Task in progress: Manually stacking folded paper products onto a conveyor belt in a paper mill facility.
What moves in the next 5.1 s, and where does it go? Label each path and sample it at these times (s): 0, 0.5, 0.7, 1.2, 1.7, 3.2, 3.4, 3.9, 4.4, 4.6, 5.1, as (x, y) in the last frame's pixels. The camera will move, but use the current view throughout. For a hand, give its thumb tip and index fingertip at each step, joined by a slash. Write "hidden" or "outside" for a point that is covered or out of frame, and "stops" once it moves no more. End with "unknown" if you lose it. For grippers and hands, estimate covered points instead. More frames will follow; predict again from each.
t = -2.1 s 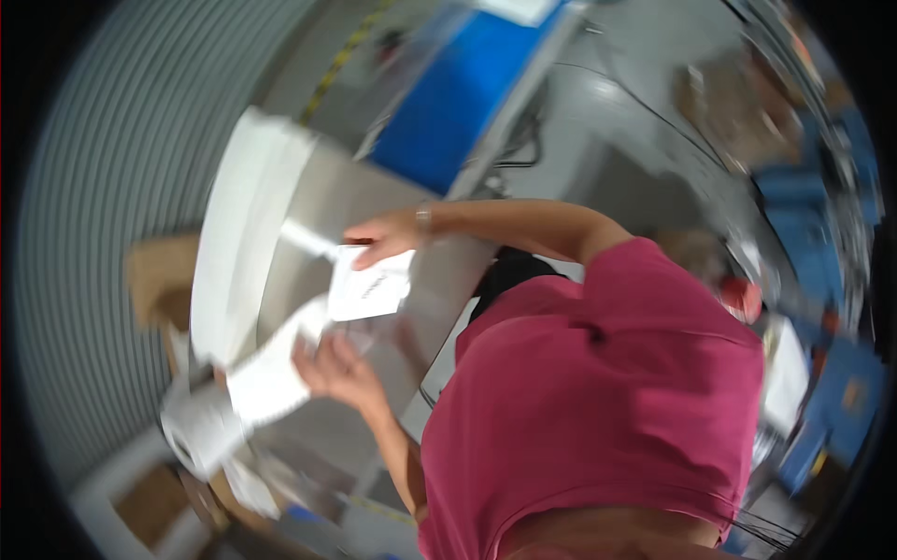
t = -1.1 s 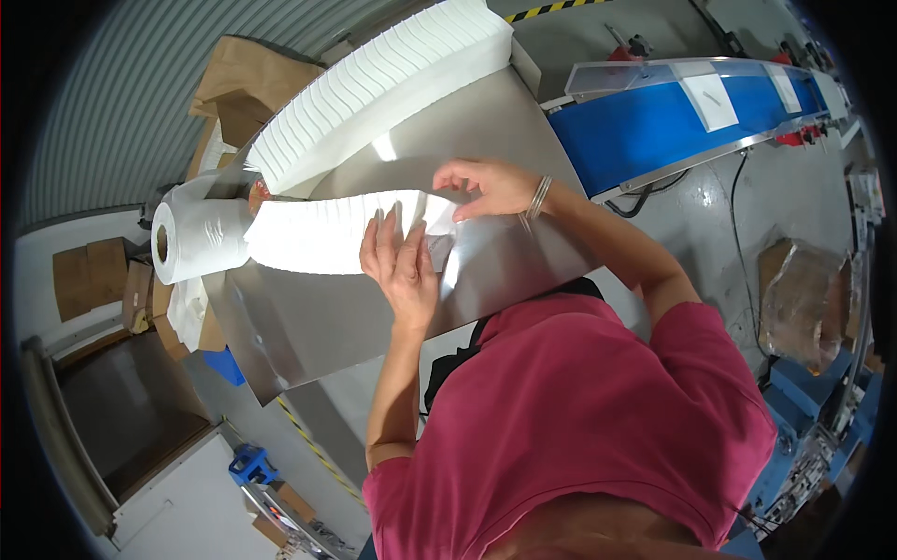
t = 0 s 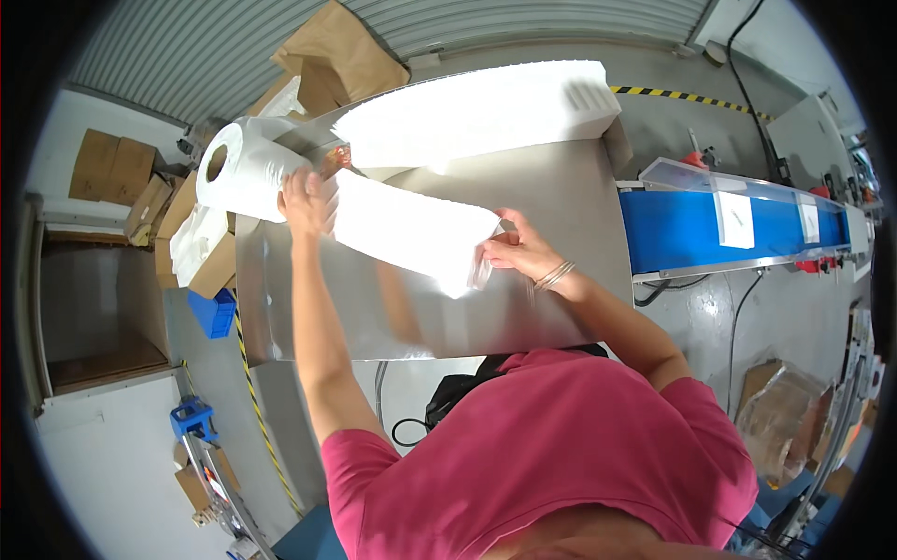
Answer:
long row of folded white napkins: (411, 231) (469, 220) (502, 210) (539, 185) (537, 181) (520, 175) (524, 179) (521, 172) (511, 177) stops
folded white napkin pack: hidden hidden hidden hidden (754, 209) (814, 217) (814, 217) (814, 217) (814, 217) (814, 217) hidden
folded white napkin pack: hidden hidden hidden hidden hidden (776, 204) (717, 213) (825, 211) stops
folded white napkin pack: hidden hidden hidden hidden hidden hidden hidden (759, 195) (752, 213) (846, 221) (846, 221)
folded white napkin pack: hidden hidden hidden hidden hidden hidden hidden hidden hidden (766, 189) (703, 213)
left hand: (323, 177)/(311, 173) (387, 198)/(385, 211) (424, 187)/(422, 195) (519, 175)/(489, 147) (586, 219)/(597, 193) (572, 216)/(573, 200) (567, 207)/(573, 190) (578, 213)/(574, 194) (560, 208)/(567, 192) (568, 214)/(574, 198) (544, 203)/(553, 183)
right hand: (488, 241)/(493, 214) (537, 221)/(548, 197) (569, 214)/(577, 193) (597, 210)/(602, 190) (610, 202)/(613, 169) (613, 218)/(610, 198) (679, 207)/(683, 207) (599, 215)/(596, 197) (671, 206)/(691, 183) (594, 214)/(590, 180) (689, 203)/(702, 201)

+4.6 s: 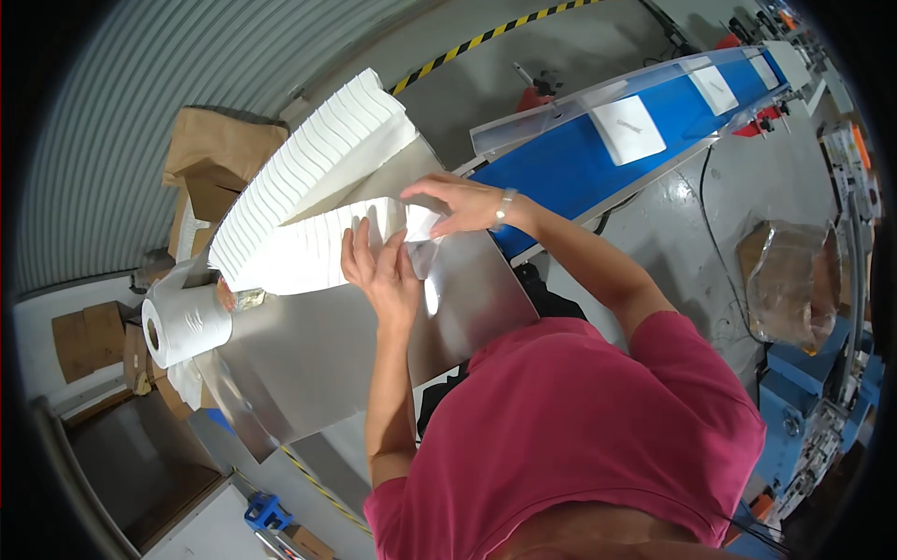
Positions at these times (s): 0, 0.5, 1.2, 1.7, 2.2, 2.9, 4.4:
long row of folded white napkins: (328, 249) (328, 246) (321, 254) (312, 255) (311, 251) (305, 257) (300, 255)
folded white napkin pack: (423, 232) (545, 164) (713, 98) (713, 98) (713, 98) (713, 98) hidden
folded white napkin pack: hidden hidden (487, 197) (618, 130) stops
folded white napkin pack: hidden hidden hidden (402, 232) (528, 178) (616, 132) (616, 132)
folded white napkin pack: hidden hidden hidden hidden hidden (460, 207) (751, 73)
left hand: (401, 249)/(397, 232) (377, 250)/(371, 229) (365, 253)/(355, 236) (382, 255)/(377, 237) (360, 253)/(354, 234) (345, 255)/(337, 237) (336, 254)/(331, 238)
right hand: (435, 226)/(414, 195) (553, 140)/(569, 128) (497, 172)/(505, 167) (418, 231)/(394, 202) (531, 155)/(545, 137) (471, 173)/(487, 172) (503, 156)/(512, 132)

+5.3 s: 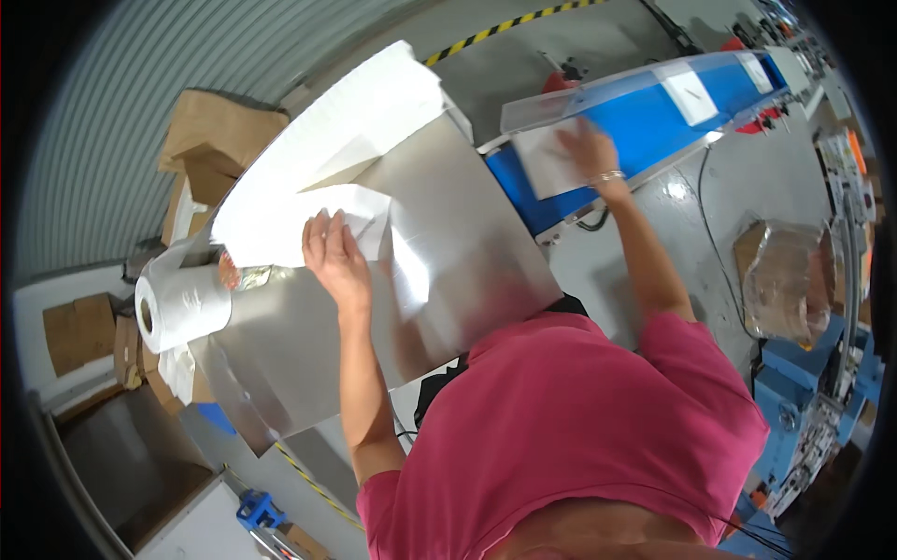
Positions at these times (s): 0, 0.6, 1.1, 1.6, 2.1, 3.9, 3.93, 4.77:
long row of folded white napkins: (314, 227) (301, 234) (303, 233) (311, 226) (318, 231) (424, 255) stops
folded white napkin pack: (552, 157) (730, 86) (730, 86) (730, 86) (730, 86) hidden hidden hidden
folded white napkin pack: hidden (351, 235) (360, 239) (401, 229) (738, 91) (738, 91) (738, 91) hidden
left hand: (341, 233)/(337, 216) (344, 238)/(340, 216) (349, 241)/(352, 224) (342, 228)/(329, 221) (334, 234)/(279, 224) (380, 269)/(386, 271) (379, 270)/(385, 272) (446, 274)/(392, 254)
right hand: (549, 135)/(566, 124) (373, 210)/(351, 179) (376, 216)/(361, 195) (405, 207)/(405, 188) (503, 160)/(506, 137) (450, 232)/(439, 202) (451, 233)/(439, 202) (446, 260)/(431, 225)

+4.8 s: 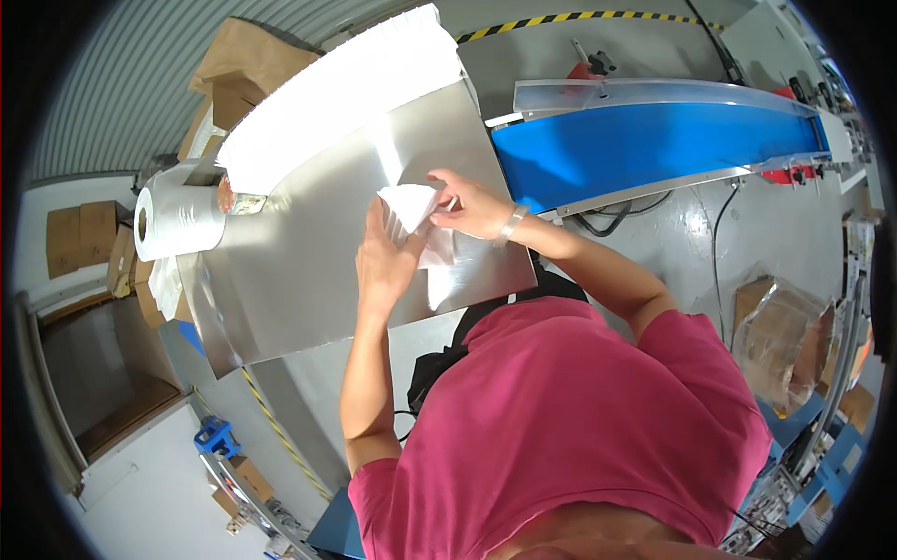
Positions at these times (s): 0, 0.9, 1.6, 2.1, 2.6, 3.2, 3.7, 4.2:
folded white napkin pack: hidden (456, 231) (611, 142) (699, 130) (699, 130) (699, 130) (699, 130) hidden
folded white napkin pack: hidden hidden hidden (460, 222) (627, 140) (627, 140) (627, 140) hidden
folded white napkin pack: hidden hidden hidden hidden hidden (426, 231) (622, 140) (714, 143)
left hand: (424, 231)/(379, 200) (425, 250)/(427, 225) (415, 246)/(412, 222) (417, 242)/(398, 217) (409, 245)/(405, 221) (403, 234)/(397, 220) (436, 224)/(432, 198) (445, 221)/(435, 193)
right hand: (430, 219)/(426, 182) (458, 220)/(440, 191) (589, 128)/(604, 105) (470, 215)/(465, 197) (525, 155)/(527, 121) (433, 221)/(421, 200) (627, 120)/(650, 104) (437, 246)/(427, 171)

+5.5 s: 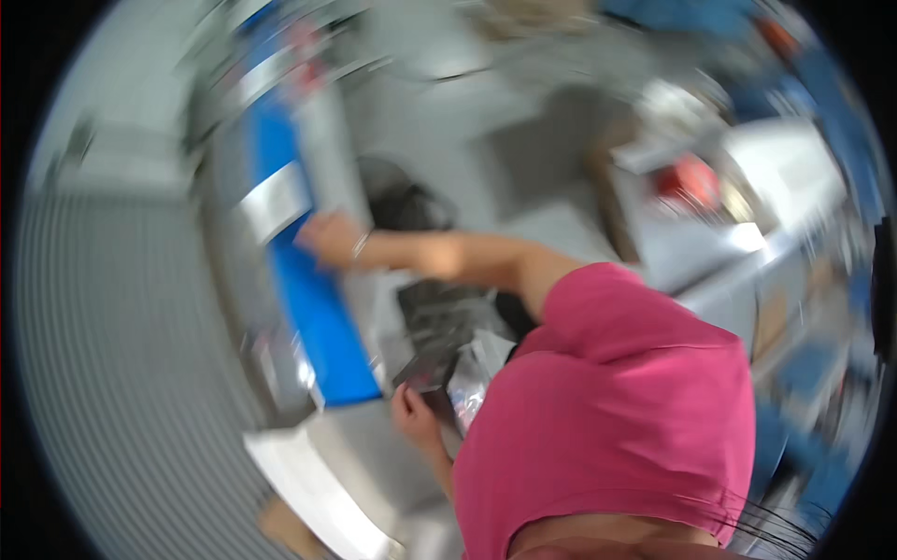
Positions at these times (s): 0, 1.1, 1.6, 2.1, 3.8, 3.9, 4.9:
red-lidded can: (687, 183) (674, 210) (714, 245) (753, 227) stops
left hand: (409, 389)/(403, 383) (667, 229)/(666, 178) (709, 262)/(712, 215) (748, 240)/(753, 201) (713, 154)/(686, 141) stops
right hand: (322, 264)/(306, 242) (745, 218)/(750, 187) (760, 243)/(760, 236) (772, 274)/(772, 261) (783, 132)/(781, 129) (781, 131)/(779, 129) (775, 134)/(773, 135)

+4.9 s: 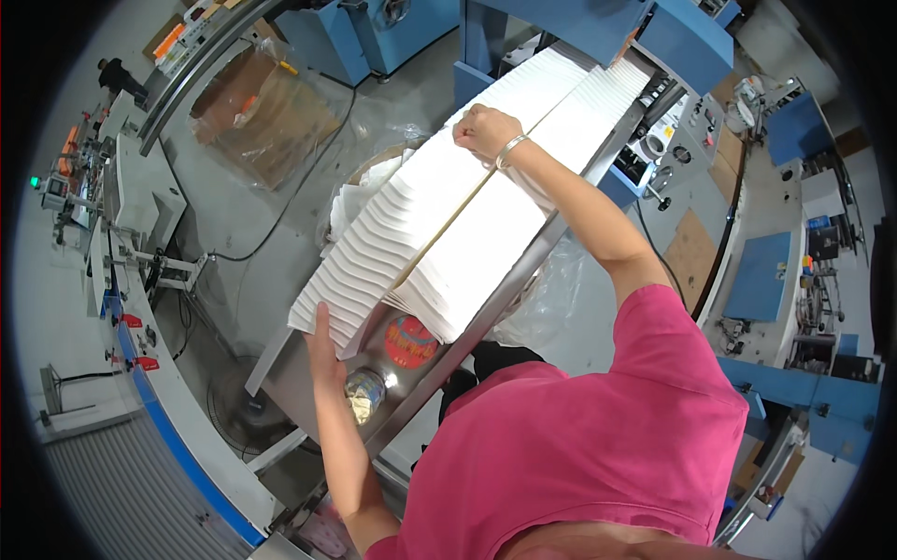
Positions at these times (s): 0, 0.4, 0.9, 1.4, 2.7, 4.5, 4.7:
long row of folded white napkins: (390, 241) (388, 241) (329, 302) (330, 314) (248, 499) outside outside
left hand: (322, 305)/(317, 294) (329, 302)/(316, 290) (285, 355)/(284, 338) (286, 365)/(285, 350) (276, 528)/(262, 524) outside (271, 555)/(272, 556)
right hand: (461, 139)/(464, 140) (444, 160)/(470, 152) (372, 227)/(394, 211) (379, 246)/(417, 206) (218, 417)/(203, 396) (257, 553)/(274, 550) (290, 454)/(261, 429)

